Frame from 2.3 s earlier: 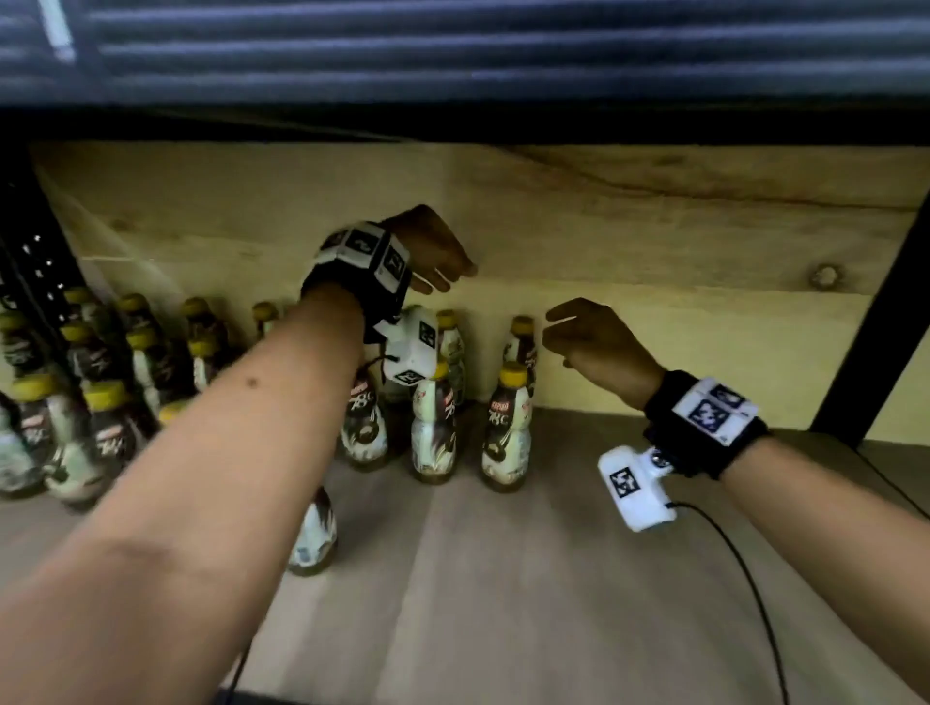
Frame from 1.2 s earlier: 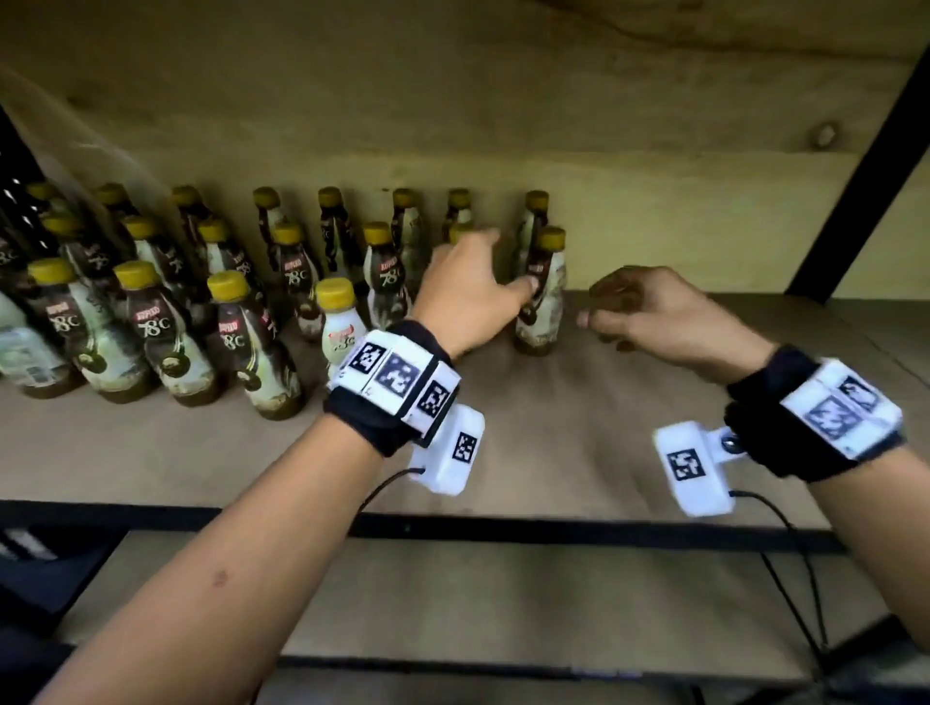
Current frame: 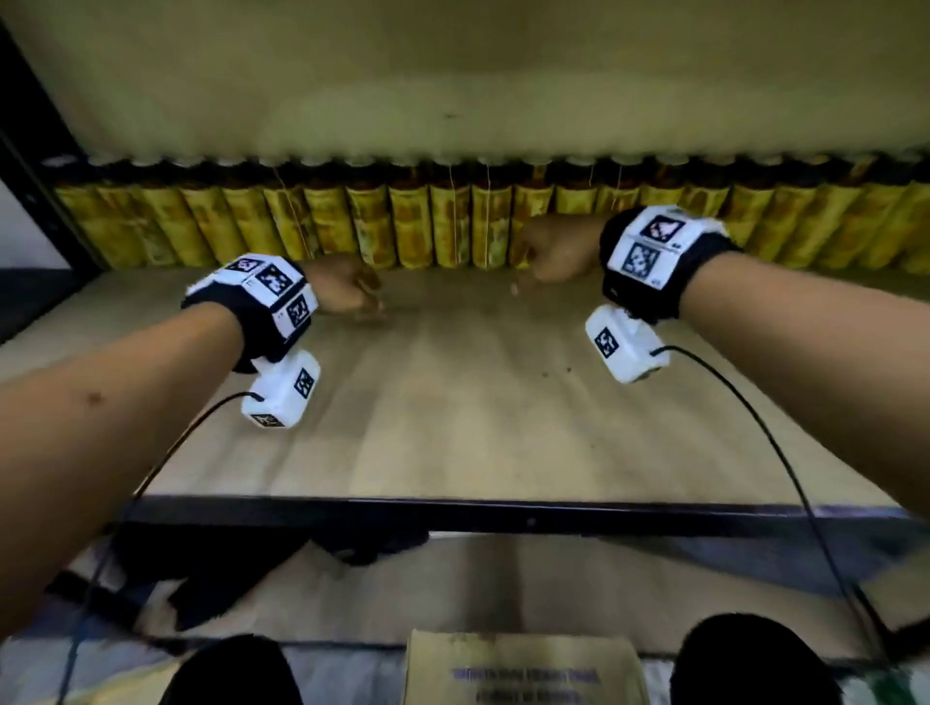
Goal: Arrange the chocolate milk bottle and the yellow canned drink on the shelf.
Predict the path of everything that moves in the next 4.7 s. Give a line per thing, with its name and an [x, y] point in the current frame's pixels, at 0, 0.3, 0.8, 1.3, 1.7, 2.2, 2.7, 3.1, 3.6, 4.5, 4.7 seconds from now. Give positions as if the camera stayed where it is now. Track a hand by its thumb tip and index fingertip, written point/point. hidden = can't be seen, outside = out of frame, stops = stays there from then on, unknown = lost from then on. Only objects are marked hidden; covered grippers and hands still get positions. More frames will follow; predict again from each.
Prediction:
yellow drink bottle with dark neck: [141, 222] [141, 222] [141, 222] [141, 230] [157, 221] [83, 276] [88, 274] [85, 274] [78, 273] [72, 267] [70, 268]
yellow drink bottle with dark neck: [218, 222] [218, 222] [218, 222] [218, 222] [217, 226] [116, 267] stops
left hand: [382, 303]/[377, 282] [301, 349]/[296, 314] [89, 359]/[73, 320] [138, 200]/[130, 185] [183, 199]/[160, 179] [59, 235]/[38, 210] [61, 227]/[44, 204] [55, 218]/[45, 200] [59, 223]/[39, 192] stops
right hand: [504, 282]/[518, 254] [457, 344]/[481, 295] [270, 357]/[286, 312] [200, 193]/[206, 186] [204, 203]/[203, 183] [91, 254]/[76, 211] [76, 156]/[115, 139] [145, 192]/[159, 159] [106, 173]/[128, 133] [90, 179]/[90, 137] [146, 196]/[164, 158]

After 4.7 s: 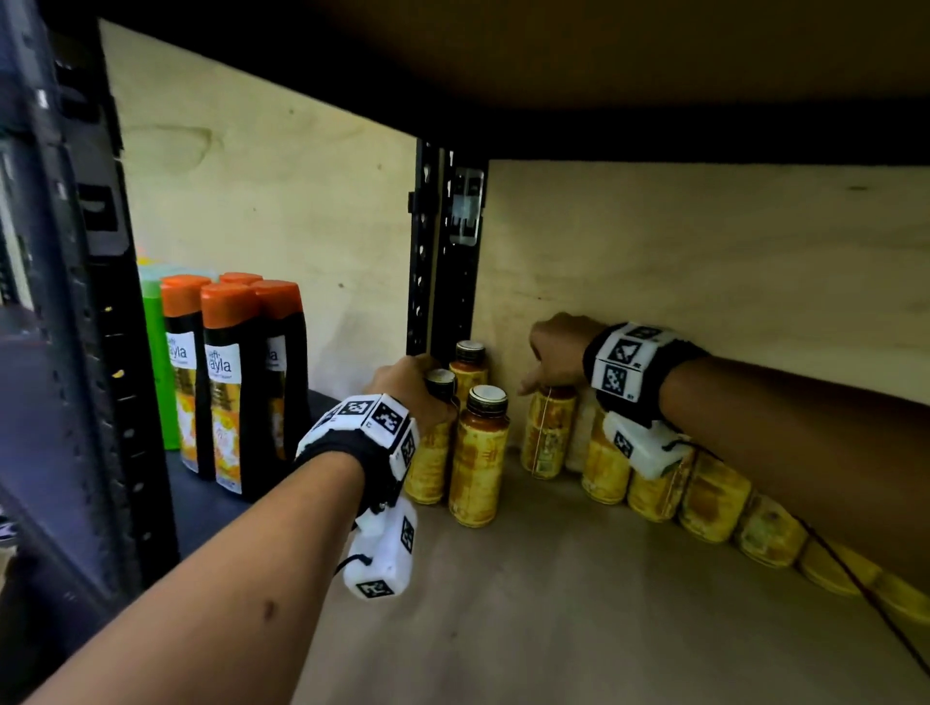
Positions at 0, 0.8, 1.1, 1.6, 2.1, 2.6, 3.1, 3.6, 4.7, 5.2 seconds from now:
yellow drink bottle with dark neck: [430, 445] [431, 445] [430, 446] [422, 435] [420, 430] [418, 429] [419, 409] stops
yellow drink bottle with dark neck: [478, 456] [478, 456] [478, 456] [493, 460] [504, 457] [504, 455] [510, 446] [517, 435] stops
yellow drink bottle with dark neck: [548, 426] [536, 421] [531, 420] [541, 397] stops
yellow drink bottle with dark neck: [606, 462] [606, 462] [606, 462] [606, 462] [606, 462] [606, 462] [606, 462] [635, 482] [340, 476] [342, 474]
yellow drink bottle with dark neck: [657, 484] [657, 484] [657, 484] [657, 484] [657, 484] [657, 484] [669, 472] [678, 497] [435, 507] [441, 512]
left hand: [450, 400]/[437, 361] [449, 405]/[438, 366] [448, 403]/[439, 365] [440, 388]/[418, 364] [436, 387]/[418, 366] [436, 394]/[413, 382] [595, 365]/[582, 331] [630, 431]/[627, 426] [365, 430]/[334, 395] [348, 434]/[326, 401]
right hand: [518, 390]/[555, 362] [515, 396]/[536, 368] [522, 391]/[528, 347] [469, 441]/[492, 399] [477, 442]/[514, 400] [482, 437]/[514, 397] [668, 439]/[680, 418] [661, 487]/[667, 455] [421, 461]/[451, 436] [428, 461]/[464, 439]

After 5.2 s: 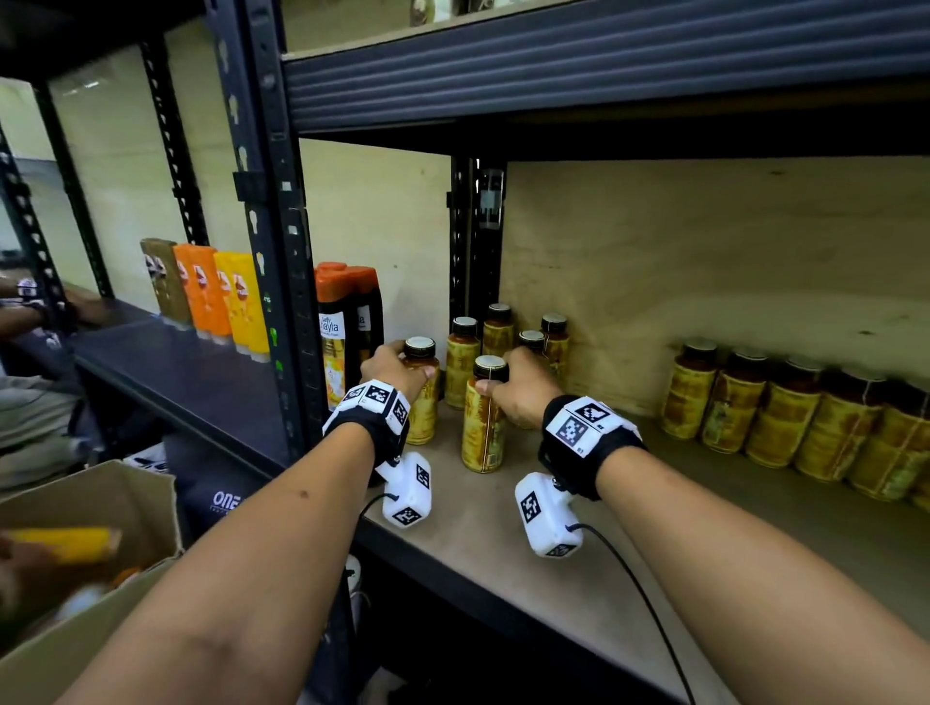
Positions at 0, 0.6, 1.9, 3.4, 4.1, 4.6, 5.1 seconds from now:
yellow drink bottle with dark neck: [689, 390] [689, 390] [624, 358] [607, 369] stops
yellow drink bottle with dark neck: [734, 401] [734, 401] [703, 400] [664, 386] [672, 368] stops
yellow drink bottle with dark neck: [783, 414] [783, 414] [783, 414] [783, 414] [787, 418] [697, 428] [577, 399]
yellow drink bottle with dark neck: [838, 426] [838, 426] [838, 426] [838, 426] [844, 437] [789, 459] [657, 425]
left hand: [422, 367]/[403, 348] [529, 370]/[509, 339] [640, 349]/[614, 343] [619, 357]/[576, 333] [819, 392]/[793, 386] [732, 401]/[711, 386] [594, 375]/[579, 373]
right hand: [477, 380]/[499, 367] [639, 424]/[655, 390] [688, 373]/[689, 349] [648, 376]/[689, 344] [836, 423]/[874, 368] [764, 432]/[816, 389] [630, 411]/[658, 388]

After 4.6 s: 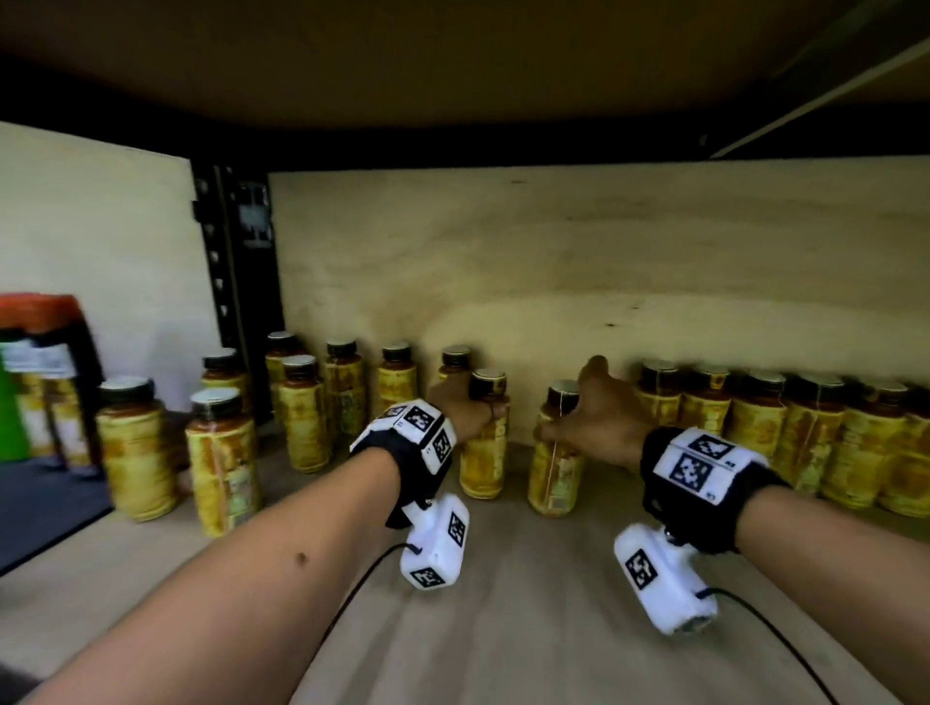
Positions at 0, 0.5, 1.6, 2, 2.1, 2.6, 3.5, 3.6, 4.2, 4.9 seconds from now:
yellow drink bottle with dark neck: [484, 436] [364, 425] [362, 410] stops
yellow drink bottle with dark neck: [557, 452] [443, 440] [441, 405] stops
yellow drink bottle with dark neck: [657, 394] [657, 394] [657, 394] [657, 394] [657, 394] [641, 420] [354, 507] [319, 502] [303, 477] [297, 476]
yellow drink bottle with dark neck: [705, 400] [705, 400] [705, 400] [705, 400] [705, 400] [690, 432] [421, 515] [384, 509] [391, 486] [407, 484]
left hand: [509, 403]/[496, 391] [376, 395]/[365, 395] [386, 363]/[365, 363] [621, 400]/[583, 380] [646, 411]/[615, 392] [645, 413]/[641, 402] [403, 476]/[368, 445] [349, 466]/[318, 443] [318, 440]/[276, 412] [317, 445]/[276, 429]
right hand: [533, 428]/[575, 378] [412, 429]/[446, 400] [503, 444]/[540, 407] [729, 450]/[748, 446] [745, 441]/[760, 428] [666, 419]/[712, 372] [374, 518]/[409, 462] [330, 509]/[373, 453] [349, 471]/[392, 435] [361, 482]/[404, 444]

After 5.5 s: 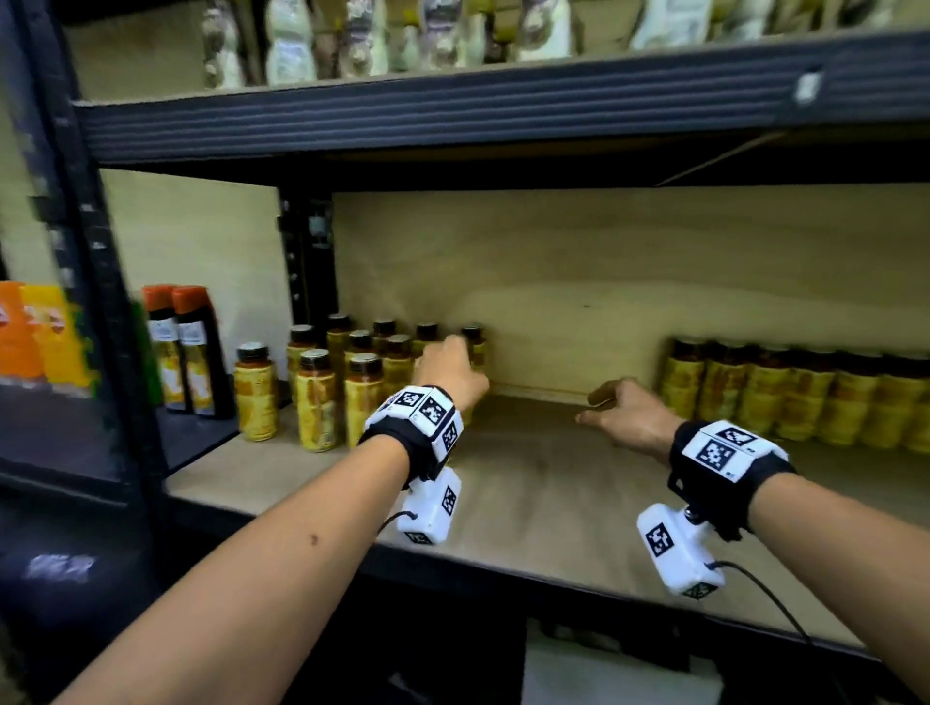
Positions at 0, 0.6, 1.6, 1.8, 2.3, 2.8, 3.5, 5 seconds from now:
yellow drink bottle with dark neck: [457, 420] [487, 424] [487, 424] [487, 424] [487, 424] [487, 424] [445, 412] [426, 400]
yellow drink bottle with dark neck: [682, 378] [682, 378] [528, 370] [520, 370] [514, 367] [512, 344] stops
yellow drink bottle with dark neck: [721, 382] [721, 382] [566, 370] [563, 368] [564, 364] [561, 345] stops
left hand: [470, 376]/[460, 360] [631, 386]/[619, 370] [528, 345]/[512, 341] [524, 346]/[507, 337] [522, 343]/[504, 335] [501, 317]/[493, 299] [368, 370]/[361, 357] [621, 359]/[601, 323]
right hand: [566, 415]/[584, 404] [704, 396]/[710, 391] [550, 351]/[565, 354] [545, 349]/[563, 351] [551, 351]/[573, 341] [554, 348]/[588, 341] [437, 407]/[447, 390] [677, 408]/[688, 400]

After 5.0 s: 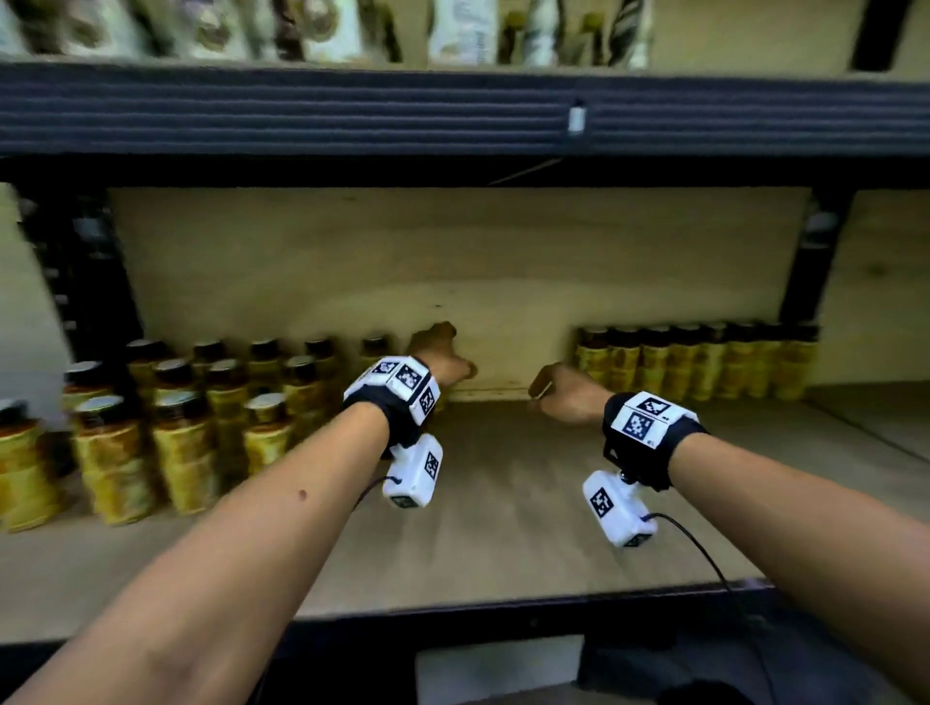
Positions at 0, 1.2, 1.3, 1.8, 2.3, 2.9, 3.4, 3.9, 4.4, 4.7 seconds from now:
yellow drink bottle with dark neck: [186, 451] [186, 451] [186, 451] [186, 451] [186, 451] [163, 462] [173, 460] [170, 463] [170, 463] hidden
yellow drink bottle with dark neck: [267, 432] [267, 432] [267, 432] [267, 432] [267, 432] [252, 463] [261, 454] [258, 455] [258, 455] hidden
yellow drink bottle with dark neck: [591, 356] [481, 410] [442, 416] [357, 405] stops
yellow drink bottle with dark neck: [622, 359] [519, 413] [480, 416] [415, 407] [417, 407] [415, 396] stops
left hand: [468, 364]/[447, 328] [496, 392]/[494, 384] [461, 395]/[455, 382] [370, 382]/[348, 371] [368, 387]/[338, 368] [169, 435]/[146, 425] [193, 471]/[152, 463] [162, 446]/[139, 439] [513, 408]/[501, 388] [611, 392]/[602, 373]
right hand: [521, 405]/[530, 394] [503, 390]/[518, 389] [461, 394]/[479, 396] [394, 384]/[413, 377] [393, 382]/[421, 375] [247, 475]/[292, 425] [235, 477]/[271, 442] [271, 456]/[315, 418] [577, 403]/[591, 396] [678, 397]/[683, 387]

